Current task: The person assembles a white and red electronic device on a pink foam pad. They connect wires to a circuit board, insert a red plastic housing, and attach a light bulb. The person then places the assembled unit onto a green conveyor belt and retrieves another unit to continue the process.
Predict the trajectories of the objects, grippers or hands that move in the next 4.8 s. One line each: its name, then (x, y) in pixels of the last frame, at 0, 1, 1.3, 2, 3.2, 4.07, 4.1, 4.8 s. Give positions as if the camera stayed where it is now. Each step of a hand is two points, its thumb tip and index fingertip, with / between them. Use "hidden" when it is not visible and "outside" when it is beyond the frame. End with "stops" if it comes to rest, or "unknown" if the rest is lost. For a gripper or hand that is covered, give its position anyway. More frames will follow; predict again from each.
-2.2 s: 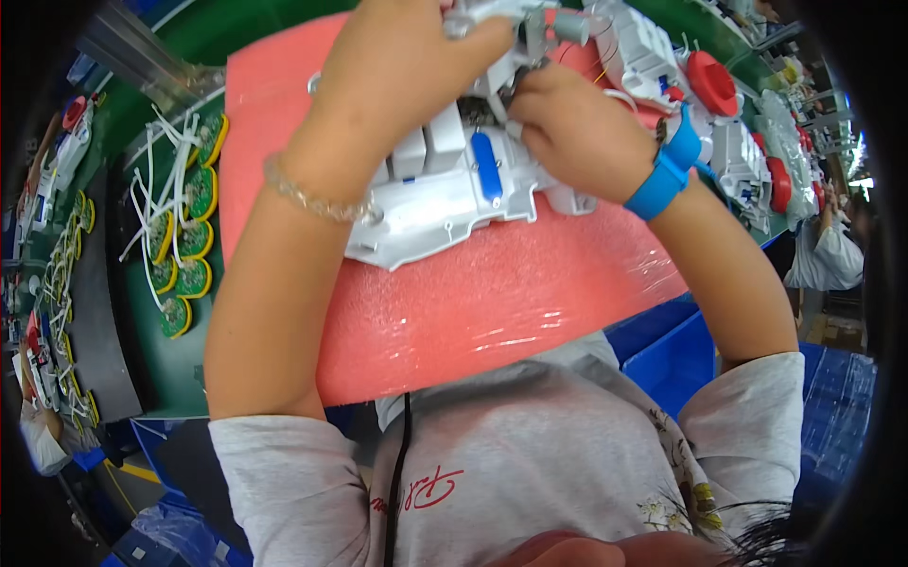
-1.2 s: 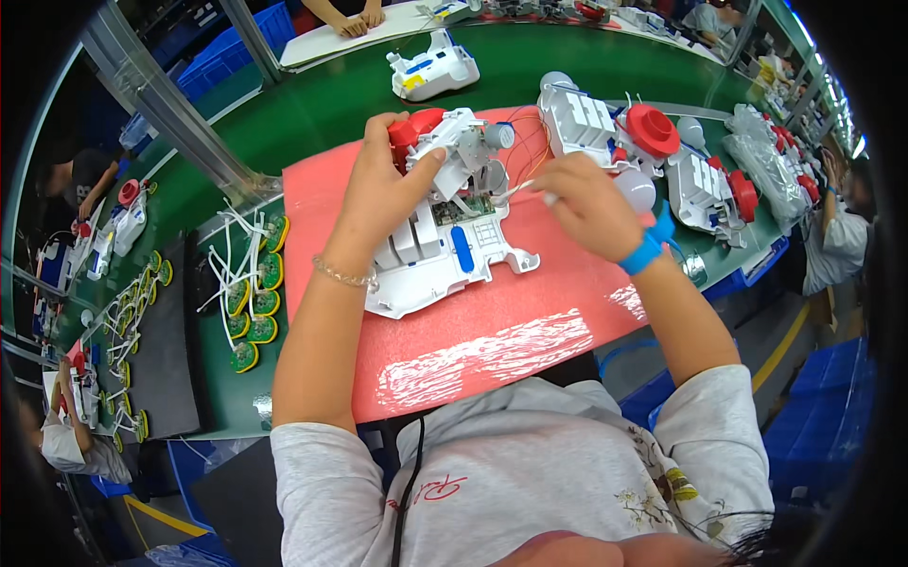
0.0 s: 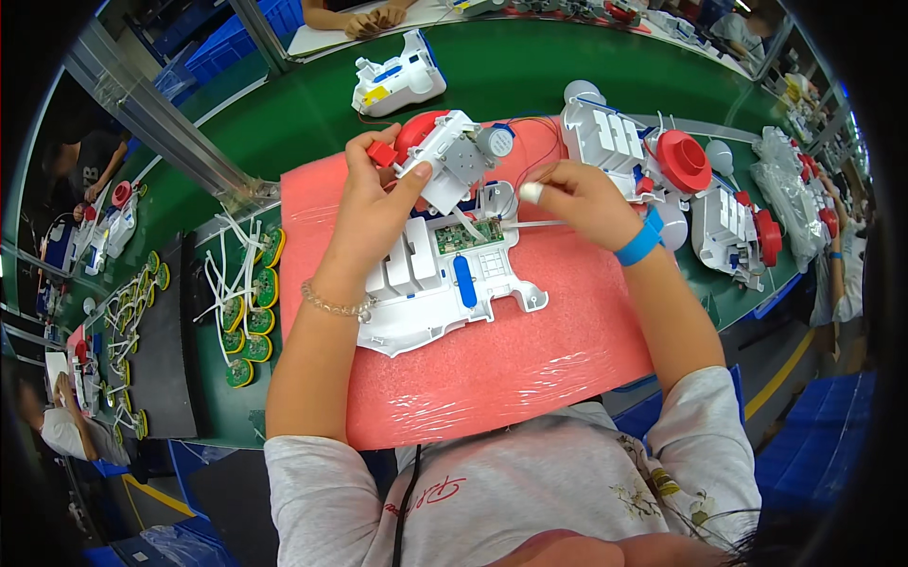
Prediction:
left hand: (427, 162)/(392, 131) (418, 163)/(390, 138) (415, 157)/(382, 136) (418, 156)/(384, 134) (415, 156)/(380, 136) (445, 164)/(402, 124) (448, 165)/(404, 123) (461, 170)/(419, 127)
right hand: (529, 192)/(528, 186) (586, 166)/(571, 139) (538, 204)/(530, 183) (551, 204)/(542, 197) (520, 221)/(509, 230) (495, 234)/(483, 234) stops

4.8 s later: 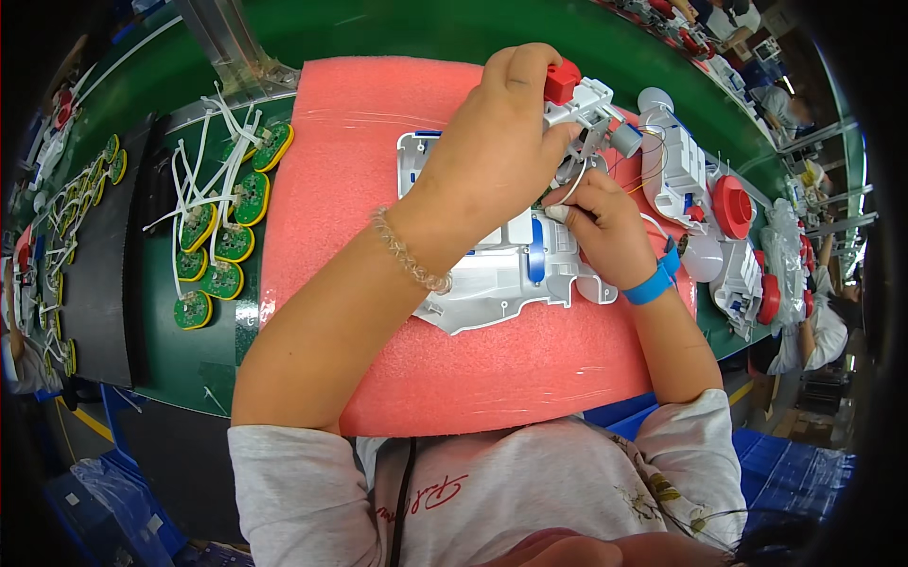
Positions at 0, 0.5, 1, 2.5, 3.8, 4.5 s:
white gearbox with red wheel: (579, 113) (578, 112) (577, 115) (526, 107) stops
yellow and green circuit board with cable: hidden hidden hidden (244, 154) (269, 34) (485, 358)
left hand: (575, 130)/(545, 61) (571, 127)/(543, 62) (572, 131)/(542, 64) (239, 174)/(229, 180) (159, 19)/(183, 14) (500, 276)/(498, 280)
right hand: (559, 212)/(551, 204) (571, 220)/(554, 208) (571, 234)/(553, 215) (624, 236)/(611, 224) (628, 232)/(617, 219) (679, 207)/(721, 179)

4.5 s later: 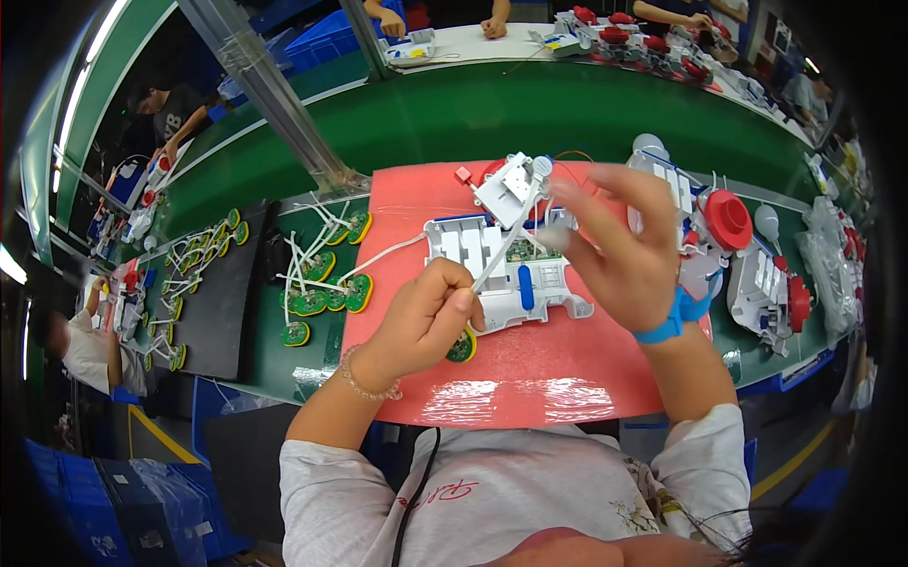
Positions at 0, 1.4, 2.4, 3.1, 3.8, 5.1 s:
yellow and green circuit board with cable: (460, 343) (463, 230) (481, 233) (489, 251) (487, 251) (418, 224)
left hand: (463, 292)/(467, 296) (443, 256)/(466, 224) (453, 265)/(467, 232) (462, 272)/(471, 236) (464, 267)/(470, 234) (394, 228)/(403, 213)
right hand: (570, 227)/(567, 196) (535, 258)/(522, 253) (524, 264)/(529, 259) (516, 265)/(516, 262) (513, 266)/(511, 258) (542, 242)/(531, 222)

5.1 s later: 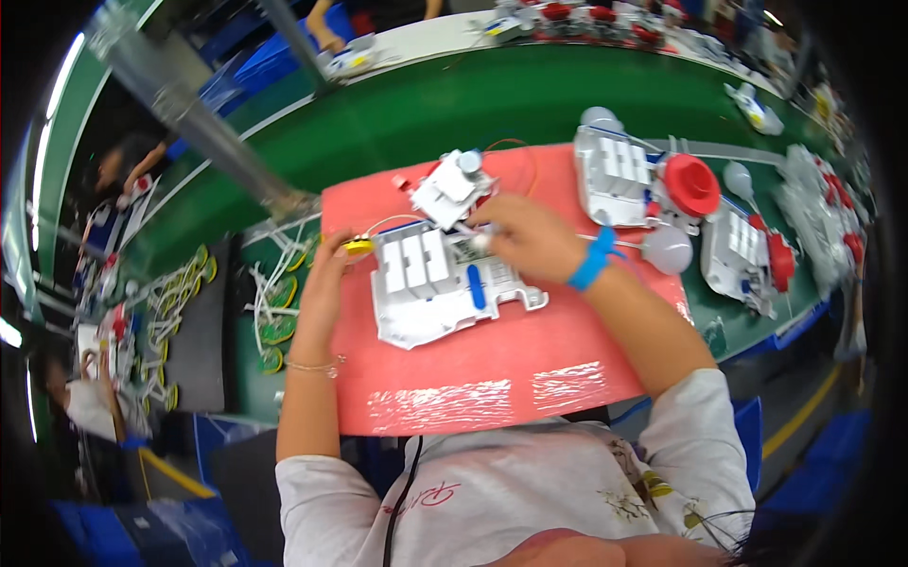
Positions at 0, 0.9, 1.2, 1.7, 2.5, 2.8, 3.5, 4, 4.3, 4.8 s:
white plastic shell with circuit board: (447, 281) (418, 253) (389, 172) (409, 80) (417, 100) (289, 143) stops
white gearbox with red wheel: (448, 189) (452, 162) (423, 93) (435, 44) (432, 64) (307, 109) stops
light bulb with white cable: (667, 249) (667, 249) (585, 235) (480, 113) (304, 163) stops
yellow and green circuit board with cable: (356, 247) (328, 246) (303, 181) (356, 95) (372, 105) (355, 105) stops
white plastic shell with circuit board: (614, 174) (614, 174) (614, 174) (614, 174) (611, 184) (597, 182) (490, 288) (497, 301) (492, 311) (498, 317)
white gearbox with red wheel: (688, 187) (688, 187) (688, 187) (688, 187) (688, 187) (685, 183) (578, 222) (574, 215) (580, 219) (579, 225)
light bulb with white cable: (599, 120) (599, 120) (599, 120) (599, 120) (599, 120) (599, 120) (562, 113) (550, 121) stops
left hand: (340, 251)/(350, 234) (355, 313)/(358, 273) (334, 237)/(337, 207) (388, 113)/(382, 104) (383, 119)/(361, 119) (424, 204)/(429, 176) (451, 274)/(454, 238) (433, 313)/(457, 264) (428, 318)/(450, 268) (436, 318)/(454, 264)
right hand: (487, 241)/(474, 223) (550, 255)/(539, 217) (565, 247)/(563, 204) (568, 234)/(565, 200) (586, 240)/(592, 223) (573, 236)/(579, 229) (506, 383)/(500, 375) (574, 237)/(570, 182) (578, 244)/(573, 188) (581, 249)/(574, 199)

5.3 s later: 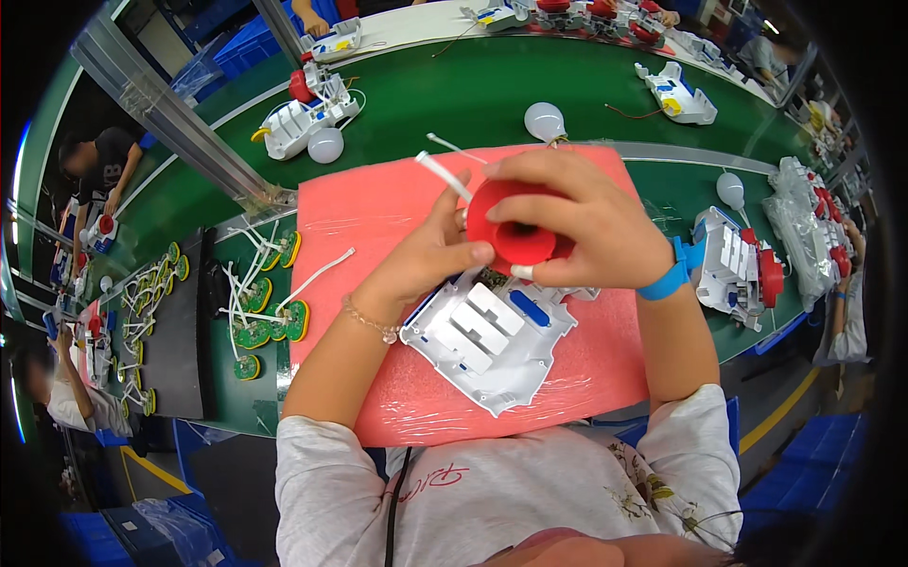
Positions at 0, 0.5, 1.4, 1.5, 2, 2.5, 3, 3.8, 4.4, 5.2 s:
white gearbox with red wheel: (519, 224) (470, 174) (475, 181) (484, 180) (500, 189) (528, 193) (486, 200) (459, 185) (463, 193) (446, 189)
light bulb with white cable: (543, 122) (550, 123) (550, 123) (550, 123) (550, 123) (550, 123) (550, 123) (550, 123) (550, 123) (476, 132)
left hand: (492, 246)/(485, 180) (444, 192)/(453, 186) (428, 187)/(460, 188) (452, 202)/(464, 184) (485, 250)/(435, 162) (504, 283)/(460, 168) (457, 223)/(430, 171) (400, 189)/(435, 174) (404, 197)/(426, 177) (405, 194)/(414, 178)
right hand: (534, 258)/(510, 209) (511, 212)/(497, 177) (518, 199)/(516, 171) (525, 196)/(530, 173) (517, 213)/(534, 197) (540, 180)/(552, 189) (570, 170)/(552, 164) (528, 235)/(510, 198) (510, 226)/(505, 216) (506, 214)/(507, 211)

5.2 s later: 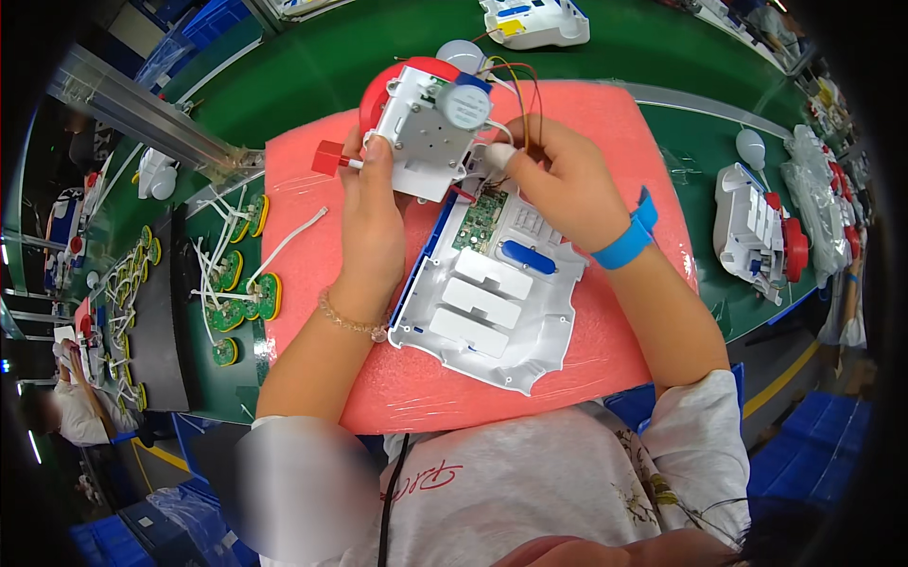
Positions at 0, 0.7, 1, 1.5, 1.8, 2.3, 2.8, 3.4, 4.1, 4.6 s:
white gearbox with red wheel: (423, 128) (424, 129) (407, 129) (424, 131) (423, 132) (426, 125) (448, 119) (455, 118) (474, 117) (471, 117)
light bulb with white cable: (460, 58) (406, 61) (387, 63) (367, 78) (362, 85) stops
left hand: (372, 138)/(387, 120) (373, 140)/(361, 118) (359, 141)/(355, 126) (368, 146)/(366, 125) (351, 139)/(394, 114) (376, 135)/(367, 117) (436, 128)/(391, 106) (445, 126)/(404, 97) (466, 140)/(427, 95) (462, 137)/(425, 96)
right hand: (502, 157)/(503, 154) (501, 163)/(484, 161) (535, 144)/(542, 124) (465, 194)/(463, 189) (451, 221)/(450, 225) (509, 201)/(500, 195) (505, 207)/(491, 187) (503, 201)/(487, 178) (515, 201)/(493, 203) (504, 205)/(490, 194)

